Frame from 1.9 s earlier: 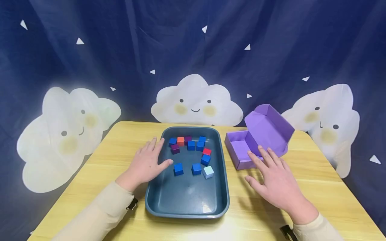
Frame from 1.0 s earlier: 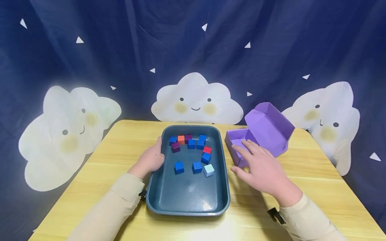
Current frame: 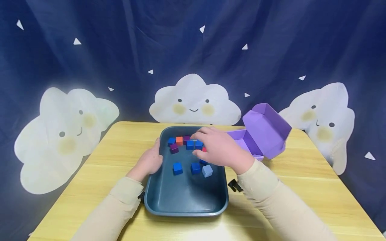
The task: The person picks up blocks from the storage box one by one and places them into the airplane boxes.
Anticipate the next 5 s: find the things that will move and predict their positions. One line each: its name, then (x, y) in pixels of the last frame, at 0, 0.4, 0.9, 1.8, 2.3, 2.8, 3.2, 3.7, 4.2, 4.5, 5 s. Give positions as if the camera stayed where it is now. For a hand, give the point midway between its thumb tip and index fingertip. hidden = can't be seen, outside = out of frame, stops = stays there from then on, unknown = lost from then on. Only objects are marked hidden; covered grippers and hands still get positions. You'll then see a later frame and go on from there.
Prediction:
blue cube block: (177, 169) (177, 169) (176, 166) (177, 164) (183, 149) (208, 129) (229, 128) (229, 135) (229, 137) stops
right hand: (191, 146) (174, 154) (172, 167) (174, 167) (179, 151) (205, 131) (229, 129) (231, 139) (234, 143) (231, 146) (233, 152)

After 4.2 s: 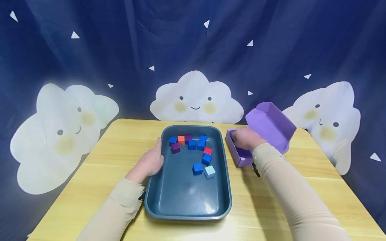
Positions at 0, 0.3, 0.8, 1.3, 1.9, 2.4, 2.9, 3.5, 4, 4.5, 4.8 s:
blue cube block: (198, 169) (198, 169) (198, 169) (198, 169) (198, 169) (198, 169) (200, 167) (199, 165) (198, 163) (204, 132) (222, 122)
right hand: (237, 142) (233, 145) (236, 152) (237, 152) (206, 149) (199, 163) (198, 165) (198, 165) (195, 161) (200, 134) (218, 121)

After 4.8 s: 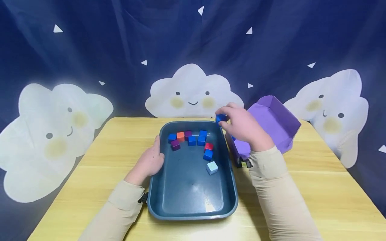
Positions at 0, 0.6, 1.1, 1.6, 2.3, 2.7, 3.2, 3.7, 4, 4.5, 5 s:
blue cube block: (221, 119) (239, 121) (241, 126) (238, 131) stops
right hand: (217, 118) (239, 119) (241, 126) (238, 131) (238, 133) (229, 126) (196, 127) (174, 139) (172, 145) (176, 147) (175, 147)

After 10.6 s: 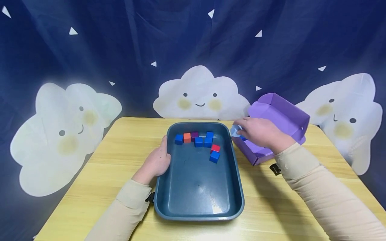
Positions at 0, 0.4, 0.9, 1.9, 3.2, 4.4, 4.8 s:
light blue cube block: (236, 131) (248, 134) (246, 140) stops
right hand: (236, 130) (248, 133) (245, 141) (249, 148) (259, 161) (254, 160) (251, 158)

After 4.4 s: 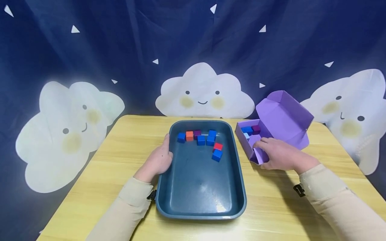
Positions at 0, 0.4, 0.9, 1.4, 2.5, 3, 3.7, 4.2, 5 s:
blue cube block: (217, 155) (217, 155) (217, 155) (217, 155) (217, 155) (214, 156) (212, 157) (233, 129) (256, 134)
right hand: (258, 159) (254, 157) (255, 152) (258, 158) (216, 142) (214, 155) (213, 157) (231, 129) (257, 132)

